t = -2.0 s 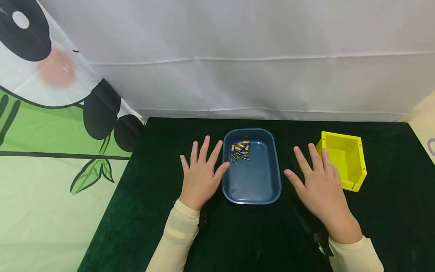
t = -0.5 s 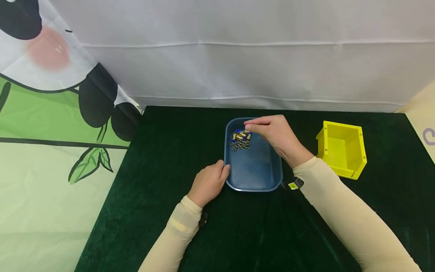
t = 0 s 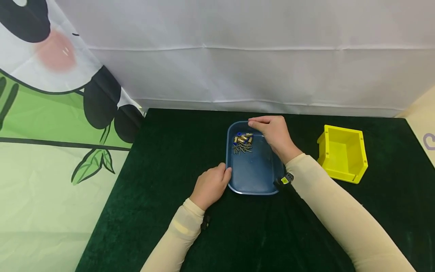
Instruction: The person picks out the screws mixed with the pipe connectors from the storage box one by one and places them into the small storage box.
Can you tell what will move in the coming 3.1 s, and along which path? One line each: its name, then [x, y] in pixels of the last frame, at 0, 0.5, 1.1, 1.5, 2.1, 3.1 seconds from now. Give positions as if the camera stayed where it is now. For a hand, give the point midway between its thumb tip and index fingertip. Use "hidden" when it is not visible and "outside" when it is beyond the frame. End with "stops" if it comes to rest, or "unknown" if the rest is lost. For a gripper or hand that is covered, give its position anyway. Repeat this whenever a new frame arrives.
right hand: [242, 125] [236, 138] [233, 146] [233, 146] [233, 146] [235, 140]

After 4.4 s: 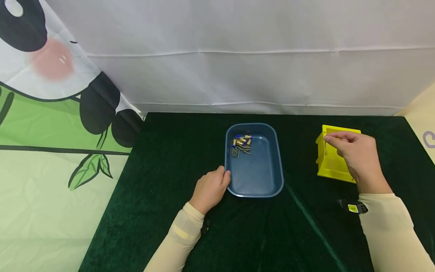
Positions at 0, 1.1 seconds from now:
right hand: [320, 137] [303, 137]

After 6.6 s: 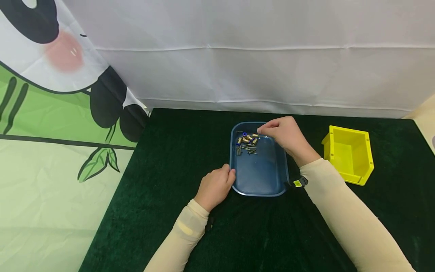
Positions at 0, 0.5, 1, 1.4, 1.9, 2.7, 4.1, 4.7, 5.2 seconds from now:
small metal screw: [257, 134] [323, 140] hidden hidden hidden hidden hidden hidden hidden
right hand: [254, 131] [318, 133] [336, 138] [305, 136] [258, 135] [238, 140] [237, 149] [236, 143] [237, 144]

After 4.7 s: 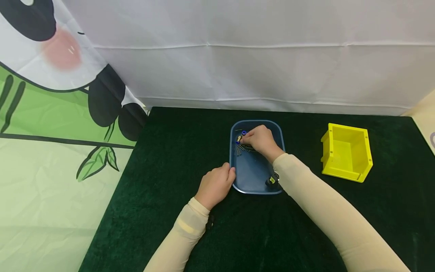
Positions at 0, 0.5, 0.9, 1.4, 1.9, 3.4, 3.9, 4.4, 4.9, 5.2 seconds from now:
small metal screw: hidden hidden hidden [240, 146] [242, 144] [340, 147] hidden hidden hidden hidden
right hand: [236, 141] [237, 142] [238, 142] [234, 144] [236, 139] [337, 140] [310, 136] [268, 131] [246, 131] [241, 132]

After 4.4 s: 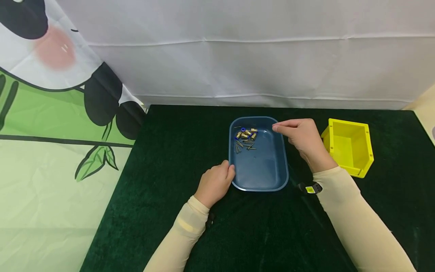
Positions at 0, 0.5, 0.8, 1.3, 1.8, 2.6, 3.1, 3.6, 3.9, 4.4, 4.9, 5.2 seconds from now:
small metal screw: hidden hidden hidden hidden hidden hidden [242, 142] [241, 138] [243, 135] [260, 134] [282, 134] [310, 137]
right hand: [268, 127] [245, 128] [240, 129] [240, 131] [241, 134] [238, 139] [236, 139] [236, 134] [237, 131] [253, 128] [276, 128] [303, 131]

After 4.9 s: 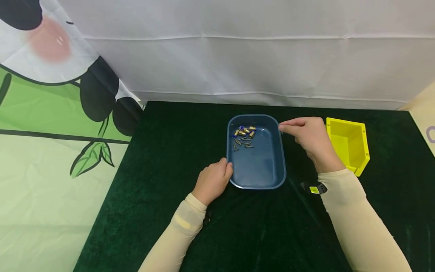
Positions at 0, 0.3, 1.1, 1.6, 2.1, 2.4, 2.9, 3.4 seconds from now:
small metal screw: [280, 132] [308, 136] hidden hidden hidden hidden hidden hidden
right hand: [274, 126] [301, 129] [334, 138] [295, 135] [259, 129] [249, 129] [246, 129] [238, 132]

